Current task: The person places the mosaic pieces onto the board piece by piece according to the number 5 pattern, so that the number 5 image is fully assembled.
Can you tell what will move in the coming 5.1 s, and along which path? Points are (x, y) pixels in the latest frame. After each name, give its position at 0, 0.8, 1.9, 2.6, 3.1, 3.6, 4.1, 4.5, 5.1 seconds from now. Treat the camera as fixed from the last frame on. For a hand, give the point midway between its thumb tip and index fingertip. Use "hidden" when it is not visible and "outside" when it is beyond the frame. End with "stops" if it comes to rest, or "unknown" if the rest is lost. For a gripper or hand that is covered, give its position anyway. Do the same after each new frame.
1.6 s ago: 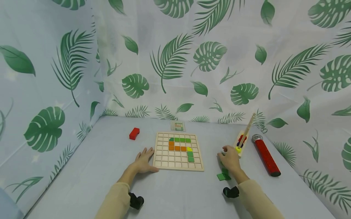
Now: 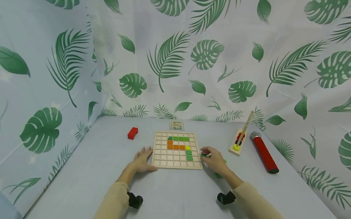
green quarter-circle mosaic tile: (204, 155) (190, 162) stops
green square mosaic tile: (218, 175) (218, 175) (218, 175) (218, 175) (218, 175) (218, 175) (219, 175) (217, 173) (207, 165)
right hand: (207, 153) (192, 161) (193, 159) (211, 154) (218, 164) (223, 173) (226, 173) (223, 171) (214, 162)

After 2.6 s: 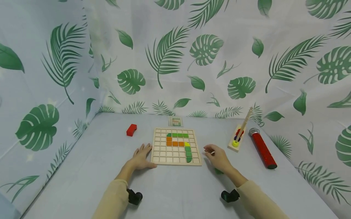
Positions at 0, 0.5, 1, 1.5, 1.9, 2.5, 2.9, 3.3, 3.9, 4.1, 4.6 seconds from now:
green square mosaic tile: (218, 171) (218, 171) (218, 171) (218, 171) (216, 170) (207, 161) (198, 157) (186, 160) stops
right hand: (210, 150) (217, 160) (223, 170) (225, 169) (222, 167) (214, 158) (204, 155) (193, 157) stops

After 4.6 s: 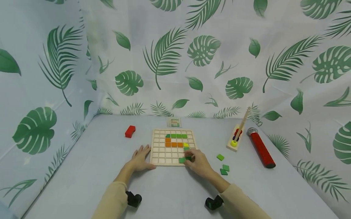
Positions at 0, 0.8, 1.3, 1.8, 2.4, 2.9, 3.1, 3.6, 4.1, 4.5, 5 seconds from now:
green square mosaic tile: (226, 168) (226, 168) (226, 168) (226, 167) (225, 167) (224, 165) (222, 162) (207, 157) (189, 156) (179, 158) (175, 160)
right hand: (190, 157) (217, 157) (230, 160) (231, 165) (230, 164) (229, 161) (227, 160) (212, 156) (194, 155) (183, 156) (180, 158)

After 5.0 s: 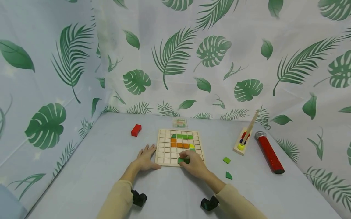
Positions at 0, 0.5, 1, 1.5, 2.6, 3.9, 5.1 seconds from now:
green quarter-circle mosaic tile: (229, 176) (229, 176) (229, 176) (229, 176) (229, 173) (223, 173) (219, 162)
right hand: (185, 159) (185, 158) (185, 158) (197, 156) (225, 170) (228, 172) (225, 163)

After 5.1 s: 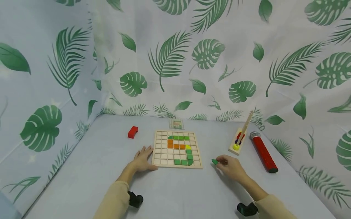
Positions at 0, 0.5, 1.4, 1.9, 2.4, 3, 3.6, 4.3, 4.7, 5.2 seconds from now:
green quarter-circle mosaic tile: (215, 162) (200, 155) (176, 158) (170, 161) stops
right hand: (221, 162) (207, 156) (183, 158) (178, 161) (178, 161) (177, 161) (183, 154) (207, 151) (219, 153) (227, 156)

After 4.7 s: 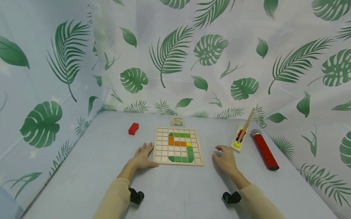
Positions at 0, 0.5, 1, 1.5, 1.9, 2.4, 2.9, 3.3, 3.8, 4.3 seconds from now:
lime green square mosaic tile: (224, 157) (224, 157) (225, 155) (218, 153) (204, 150) (189, 148) (179, 149) (172, 152) stops
right hand: (220, 151) (229, 154) (230, 154) (223, 151) (209, 148) (196, 146) (185, 147) (177, 149) (176, 150) (182, 146)

